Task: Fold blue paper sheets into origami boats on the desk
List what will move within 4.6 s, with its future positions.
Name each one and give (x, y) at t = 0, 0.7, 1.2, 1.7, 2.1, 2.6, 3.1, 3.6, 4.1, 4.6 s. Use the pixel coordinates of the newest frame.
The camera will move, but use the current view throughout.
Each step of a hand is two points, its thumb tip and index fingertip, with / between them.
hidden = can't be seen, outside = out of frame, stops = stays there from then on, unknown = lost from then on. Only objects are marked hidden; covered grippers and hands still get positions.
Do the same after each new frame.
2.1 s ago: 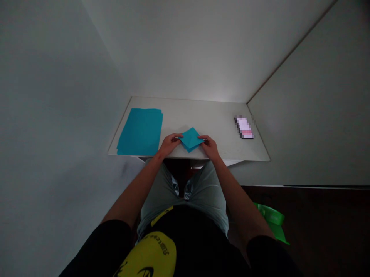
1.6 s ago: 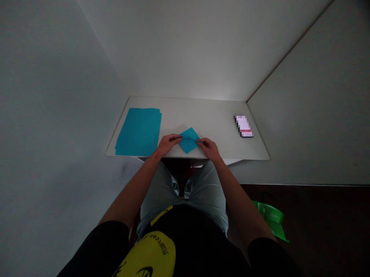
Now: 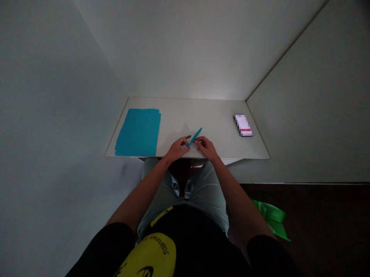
left hand: (190, 147)/(186, 146) (193, 148)/(190, 138) (185, 139)/(188, 139) (187, 138)/(186, 140) (184, 137)/(184, 138) (182, 135)/(181, 137) (185, 137)/(180, 135) (187, 141)/(182, 143) (180, 132)/(178, 144) (178, 131)/(178, 140)
right hand: (194, 142)/(195, 142) (194, 143)/(194, 138) (199, 139)/(195, 139) (195, 142)/(195, 144) (199, 139)/(198, 141) (199, 138)/(200, 141) (202, 137)/(204, 140) (196, 141)/(197, 147) (205, 135)/(200, 147) (211, 135)/(200, 135)

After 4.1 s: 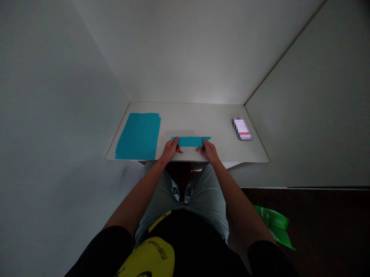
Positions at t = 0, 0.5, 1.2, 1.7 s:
left hand: (179, 135)/(178, 147) (177, 135)/(177, 143) (174, 134)/(178, 137) (173, 133)/(176, 134)
right hand: (204, 138)/(199, 150) (209, 138)/(199, 139) (203, 140)/(201, 138) (201, 146)/(202, 144)

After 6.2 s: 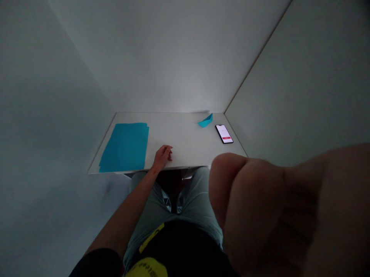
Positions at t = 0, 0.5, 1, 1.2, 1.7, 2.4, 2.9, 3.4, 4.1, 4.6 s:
blue paper sheet: (125, 147) (125, 147) (125, 147) (125, 147) (136, 144) (168, 153) (172, 150) (177, 146) (174, 149) (174, 153)

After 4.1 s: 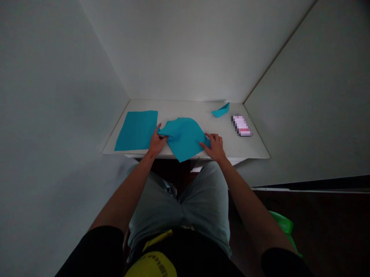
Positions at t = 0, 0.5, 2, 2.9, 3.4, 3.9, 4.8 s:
left hand: (169, 135)/(161, 123) (169, 136)/(167, 129) stops
right hand: (200, 142)/(204, 134) (200, 140)/(201, 141) (167, 188)/(170, 192) (167, 189)/(169, 188) (165, 224)/(166, 220) (163, 227)/(163, 220) (171, 190)/(172, 188)

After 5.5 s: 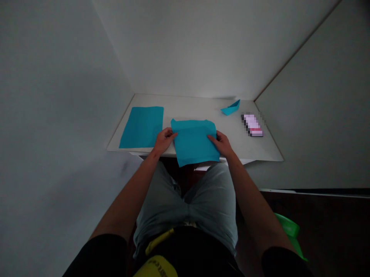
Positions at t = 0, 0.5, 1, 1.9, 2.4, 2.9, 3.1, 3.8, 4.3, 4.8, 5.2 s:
left hand: (177, 133)/(176, 133) (180, 135)/(178, 135) (173, 134)/(177, 134) (175, 132)/(173, 126) (180, 138)/(175, 129) (176, 131)/(172, 133) (178, 133)/(173, 129) (188, 149)/(192, 138) (188, 151)/(192, 137) (189, 146)/(185, 130) (186, 142)/(180, 132)
right hand: (208, 136)/(207, 135) (212, 135)/(211, 133) (216, 136)/(211, 137) (205, 139)/(209, 131) (206, 137)/(209, 136) (205, 138)/(209, 139) (207, 136)/(210, 139) (200, 145)/(198, 137) (191, 149)/(189, 138) (191, 157)/(192, 139) (195, 161)/(198, 140)

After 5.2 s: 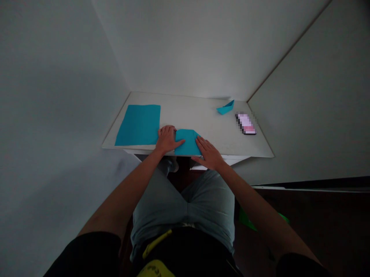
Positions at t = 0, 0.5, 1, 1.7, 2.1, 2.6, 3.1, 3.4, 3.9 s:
blue paper sheet: (187, 142) (194, 144) stops
left hand: (183, 140)/(177, 130) (194, 146)/(195, 138) (198, 153)/(195, 139) (198, 159)/(196, 141) (192, 157)/(192, 141) (187, 157)/(191, 144) (186, 147)/(189, 142) (187, 146)/(189, 139) (187, 145)/(189, 142)
right hand: (192, 158)/(195, 138) (191, 159)/(195, 137) (192, 159)/(195, 138) (189, 144)/(190, 131) (207, 159)/(205, 143) (208, 155)/(206, 144) (210, 146)/(208, 143) (208, 144)/(206, 136) (202, 157)/(203, 141)

